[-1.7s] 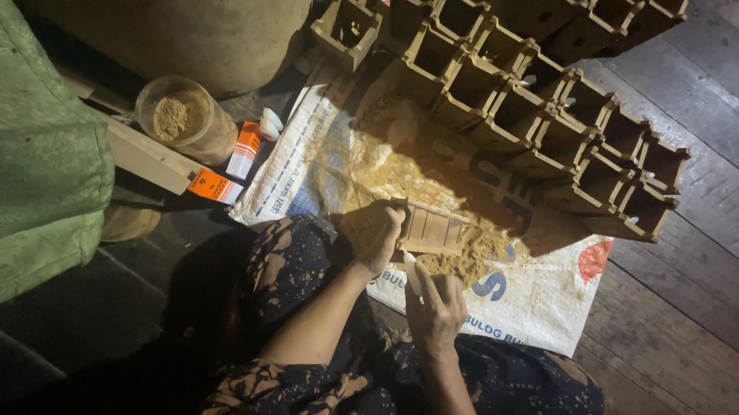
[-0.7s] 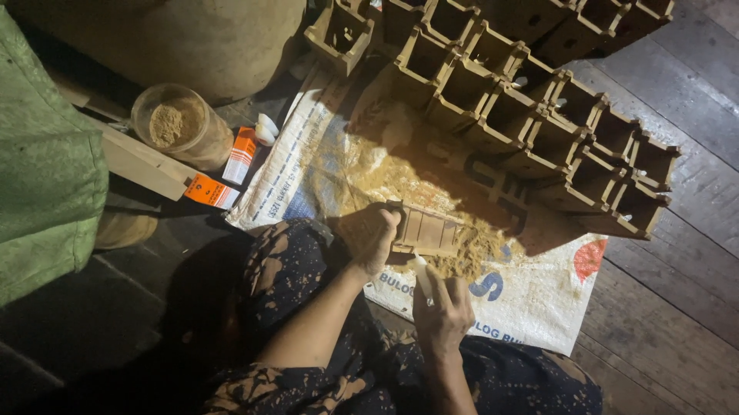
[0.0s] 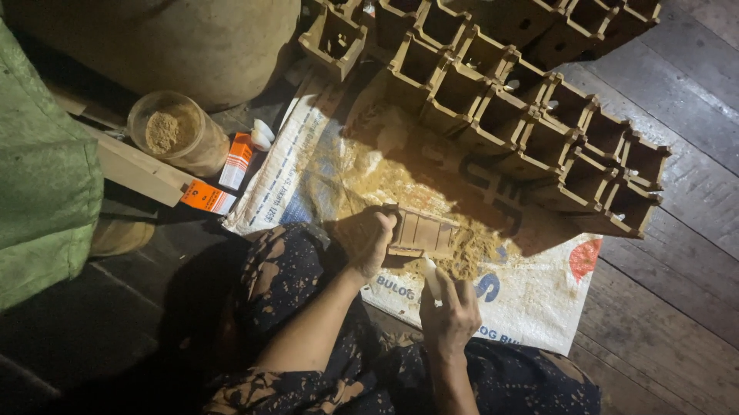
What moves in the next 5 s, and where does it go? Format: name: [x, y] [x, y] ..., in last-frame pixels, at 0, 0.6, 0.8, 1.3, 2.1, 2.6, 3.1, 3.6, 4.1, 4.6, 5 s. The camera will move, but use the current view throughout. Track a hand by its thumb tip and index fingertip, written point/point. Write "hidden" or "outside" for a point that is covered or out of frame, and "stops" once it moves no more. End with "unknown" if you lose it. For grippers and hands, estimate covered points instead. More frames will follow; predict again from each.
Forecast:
small grooved wooden box: [419, 233] [418, 234] [420, 233] [419, 234] [421, 232] [418, 234] [424, 223] [400, 219] [421, 216] [454, 243] [440, 242]
small white glue bottle: [433, 282] [444, 281] [445, 280] [453, 281] [467, 289] [466, 288] [529, 295] [523, 275] [522, 275] [529, 279] [529, 279]
left hand: [384, 213]/[385, 230] [382, 213]/[389, 210] [387, 215]/[386, 230] [389, 214]/[374, 238] [360, 220]/[354, 227] [377, 218]/[364, 234] [395, 234]/[409, 225] [408, 211]/[391, 207] [406, 256]/[381, 271] [439, 269]/[452, 254] [419, 270]/[400, 270]
right hand: [432, 277]/[436, 270] [442, 275]/[446, 274] [447, 277]/[450, 274] [450, 275]/[456, 275] [462, 282]/[471, 281] [462, 282]/[470, 280] [521, 294]/[530, 291] [513, 273]/[527, 275] [510, 278]/[538, 272] [492, 269]/[479, 251] [461, 272]/[467, 268]

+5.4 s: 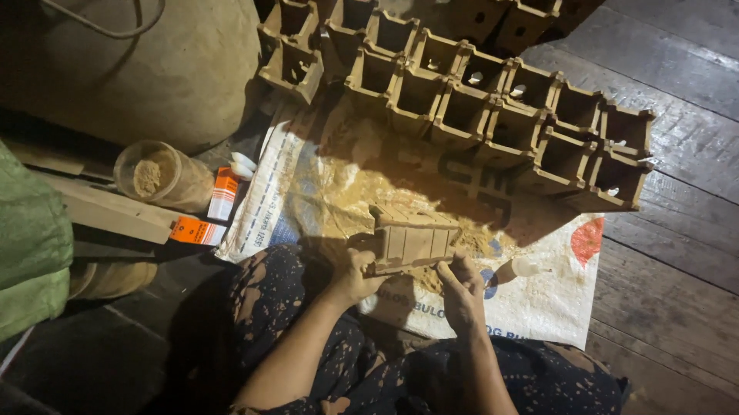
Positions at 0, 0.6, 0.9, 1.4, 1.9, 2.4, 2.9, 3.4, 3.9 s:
small grooved wooden box: [413, 241] [410, 240] [413, 241] [414, 238] [403, 227] [402, 228] [408, 231] [409, 228] [409, 235]
left hand: [393, 269]/[378, 278] [395, 272]/[378, 275] [391, 270]/[377, 276] [394, 266]/[380, 273] [390, 253]/[380, 263] [398, 266]/[390, 255] [394, 253]/[394, 257] [396, 256]/[392, 258] [396, 261]/[394, 264]
right hand: [440, 267]/[443, 254] [436, 261]/[434, 251] [437, 265]/[438, 255] [434, 262]/[436, 250] [431, 274]/[430, 267] [425, 269]/[427, 265] [392, 265]/[393, 253] [381, 278]/[389, 258] [390, 266]/[410, 240]

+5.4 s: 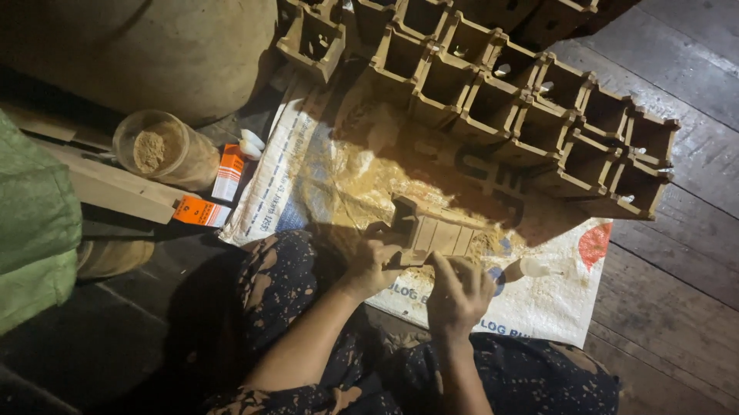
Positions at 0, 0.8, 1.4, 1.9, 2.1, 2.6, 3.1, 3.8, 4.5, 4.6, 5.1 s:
small grooved wooden box: [434, 235] [431, 232] [428, 228] [428, 227] [423, 223] stops
small white glue bottle: [535, 266] [535, 266] [535, 266] [535, 270] [515, 268] [448, 271] [444, 273] [443, 276] [446, 275] [446, 275] [436, 276]
left hand: [413, 265]/[412, 256] [415, 266]/[410, 257] [415, 265]/[408, 257] [413, 250]/[396, 265] [412, 265]/[400, 248] [415, 265]/[406, 248] [414, 262]/[410, 249] [409, 267]/[398, 245] [418, 263]/[408, 246] [417, 263]/[410, 243] [404, 254]/[409, 246]
right hand: [439, 260]/[435, 255] [442, 268]/[437, 258] [503, 272]/[525, 275] [525, 260]/[536, 264] [504, 268]/[515, 258] [443, 274]/[453, 261] [438, 273]/[448, 262] [440, 275]/[448, 265] [445, 273]/[450, 265] [446, 273]/[452, 265] [436, 278]/[446, 270]

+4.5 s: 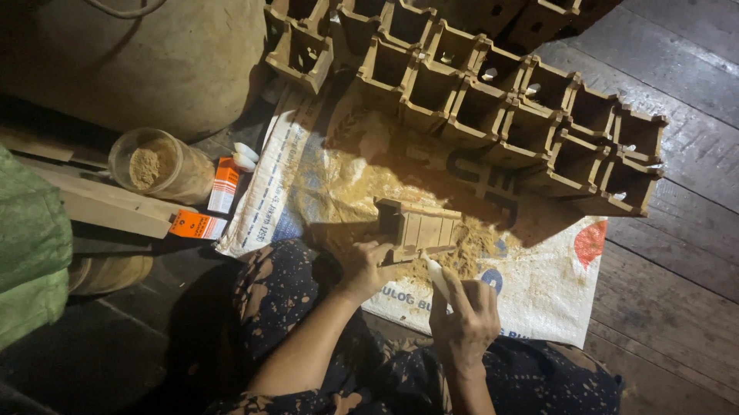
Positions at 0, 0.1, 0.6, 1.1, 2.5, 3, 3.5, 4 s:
small grooved wooden box: [417, 228] [417, 228] [417, 227] [419, 229] [417, 228] [414, 230] [414, 229] [385, 226]
small white glue bottle: [439, 280] [439, 280] [429, 282] [439, 283] [418, 283] [418, 282] [419, 284] [474, 280]
left hand: [412, 268]/[403, 252] [412, 269]/[405, 249] [399, 260]/[403, 252] [411, 268]/[405, 253] [396, 249]/[401, 242] [394, 249]/[405, 244] [386, 247]/[403, 243] [416, 261]/[398, 253]
right hand: [438, 278]/[442, 270] [439, 278]/[445, 270] [430, 283]/[439, 275] [437, 282]/[446, 272] [415, 280]/[427, 271] [416, 278]/[425, 271] [416, 280]/[428, 272] [465, 281]/[481, 271]

